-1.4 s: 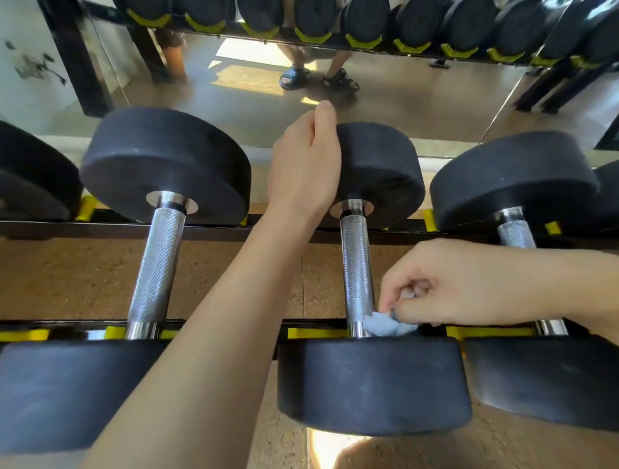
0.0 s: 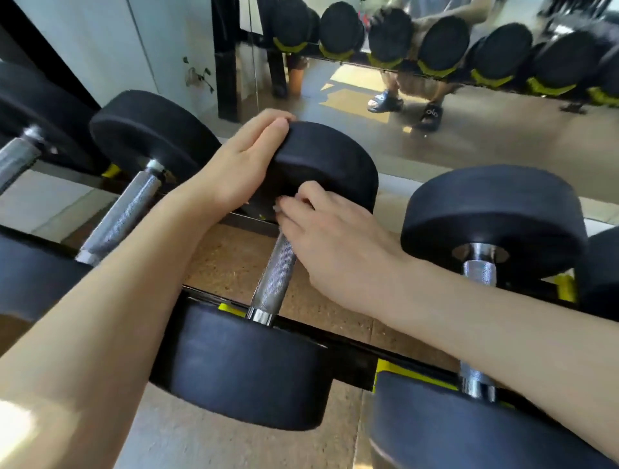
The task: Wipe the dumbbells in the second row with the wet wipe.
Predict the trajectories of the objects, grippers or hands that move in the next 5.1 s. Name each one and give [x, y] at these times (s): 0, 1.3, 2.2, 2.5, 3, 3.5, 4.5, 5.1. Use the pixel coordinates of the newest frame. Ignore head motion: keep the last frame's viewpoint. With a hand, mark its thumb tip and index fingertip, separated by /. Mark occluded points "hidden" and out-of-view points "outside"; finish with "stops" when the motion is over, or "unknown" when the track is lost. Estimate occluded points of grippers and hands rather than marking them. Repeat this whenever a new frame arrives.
crumpled white wet wipe: hidden [309, 241] [304, 224] [303, 231] [292, 246] [280, 261] [303, 260] [302, 310]
left hand: [283, 116]/[304, 126] [276, 121]/[298, 132] [274, 122]/[297, 132] stops
right hand: [306, 242]/[283, 219] [306, 257]/[292, 231] [317, 248]/[292, 213] [305, 240]/[287, 206] [291, 264]/[287, 270] [285, 253]/[267, 258] [308, 261]/[303, 269] [310, 290]/[297, 308]

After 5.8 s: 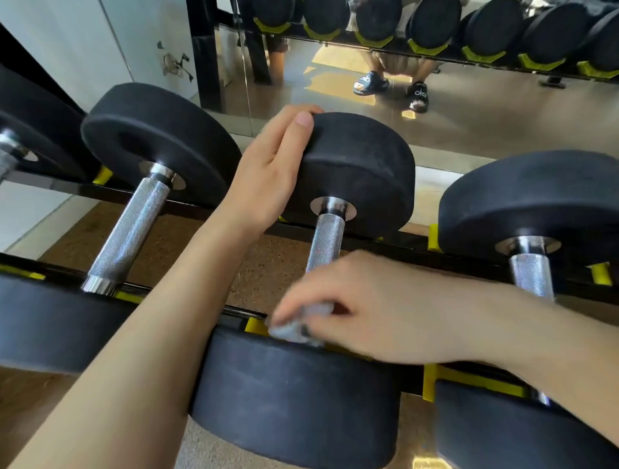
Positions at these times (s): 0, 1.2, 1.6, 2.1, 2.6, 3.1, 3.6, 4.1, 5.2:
crumpled white wet wipe: [298, 327] [264, 237] [223, 191] [109, 177] [122, 194] [138, 180] [154, 194] [154, 199] [99, 220]
left hand: [299, 111]/[327, 121] [284, 112]/[298, 111] [204, 57]/[222, 56] [120, 53]/[149, 110] [104, 60]/[145, 111] [93, 58]/[144, 108] [95, 60]/[149, 101] [96, 69]/[151, 100] [97, 70]/[147, 103]
right hand: [302, 308]/[264, 312] [257, 217]/[273, 243] [236, 182]/[232, 159] [146, 216]/[113, 185] [141, 199]/[120, 188] [177, 217]/[155, 188] [157, 212]/[142, 163] [140, 226]/[139, 168] [149, 238]/[87, 234]

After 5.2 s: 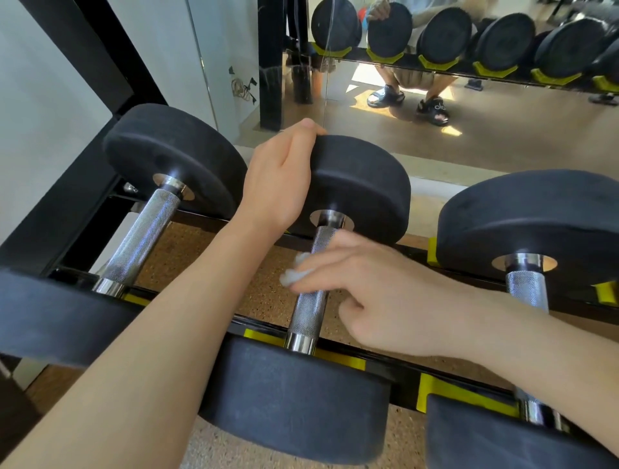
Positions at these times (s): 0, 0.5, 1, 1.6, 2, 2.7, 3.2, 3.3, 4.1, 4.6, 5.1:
crumpled white wet wipe: [294, 273] [318, 315] [340, 355] [316, 264] [313, 279] [339, 336] [336, 338] [340, 336] [331, 346] [290, 338] [197, 229]
left hand: [303, 124]/[326, 150] [302, 124]/[324, 152] [301, 124]/[319, 154] [303, 125]/[326, 152] [302, 125]/[330, 149] [302, 125]/[328, 148] [302, 126]/[329, 150] [302, 126]/[327, 151] [310, 115]/[328, 155] [313, 114]/[329, 156] [143, 53]/[186, 63]

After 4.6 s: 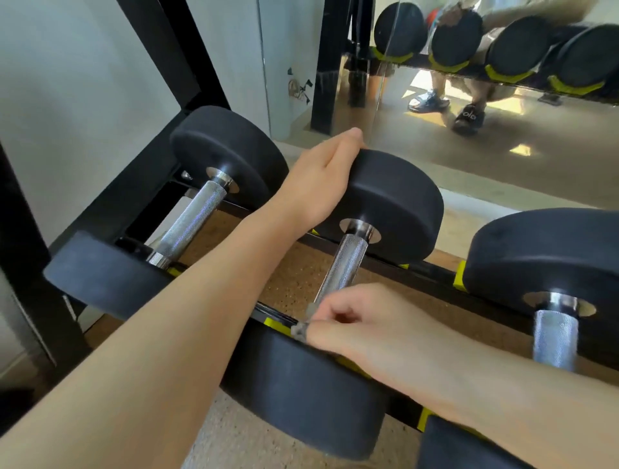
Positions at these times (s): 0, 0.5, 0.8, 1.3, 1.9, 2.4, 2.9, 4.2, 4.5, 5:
crumpled white wet wipe: [301, 332] [235, 223] [196, 190] [190, 188] [200, 188] [203, 192] [222, 219] [208, 205] [209, 201] [236, 209]
left hand: [353, 128]/[364, 168] [212, 66]/[246, 74] [175, 87]/[222, 103] [165, 87]/[216, 99] [167, 92]/[216, 97] [167, 91]/[215, 97] [167, 90]/[214, 97] [173, 89]/[215, 94] [169, 88]/[213, 95] [177, 93]/[213, 96]
right hand: [294, 331]/[307, 347] [249, 227]/[227, 216] [198, 187]/[191, 186] [202, 211]/[185, 173] [209, 218]/[195, 185] [206, 215]/[200, 176] [227, 217]/[220, 213] [199, 200]/[195, 192] [213, 195]/[209, 197] [218, 199]/[236, 192]

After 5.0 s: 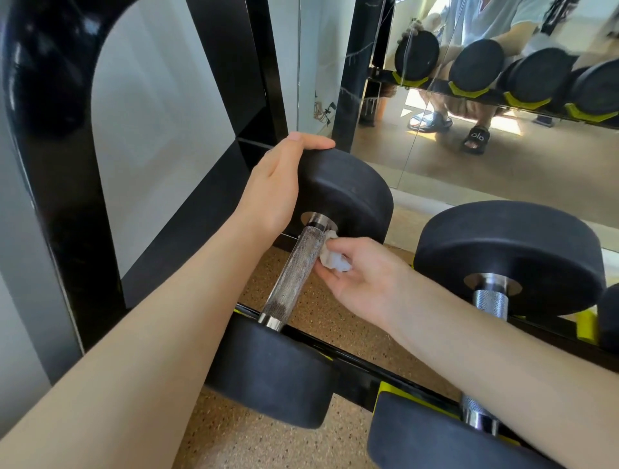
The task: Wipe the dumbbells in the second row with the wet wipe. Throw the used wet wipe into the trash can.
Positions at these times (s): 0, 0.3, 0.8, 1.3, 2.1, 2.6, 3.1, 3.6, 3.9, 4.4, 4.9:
crumpled white wet wipe: [333, 255] [319, 242] [280, 293] [283, 317] [299, 322] [261, 299] [298, 237] [329, 269] [281, 260] [277, 283] [132, 345]
left hand: [298, 135]/[338, 139] [298, 135]/[339, 139] [294, 134]/[339, 140] [298, 133]/[342, 140] [296, 130]/[340, 140] [292, 131]/[338, 139] [292, 129]/[337, 136] [291, 131]/[337, 139] [290, 132]/[336, 139] [295, 133]/[337, 142] [137, 177]/[197, 220]
right hand: [319, 246]/[326, 235] [311, 240]/[305, 230] [293, 285]/[270, 290] [303, 318]/[269, 326] [300, 327]/[318, 345] [281, 297]/[266, 303] [326, 251]/[307, 240] [320, 266]/[308, 264] [302, 278]/[282, 274] [294, 284]/[281, 289] [93, 318]/[115, 293]

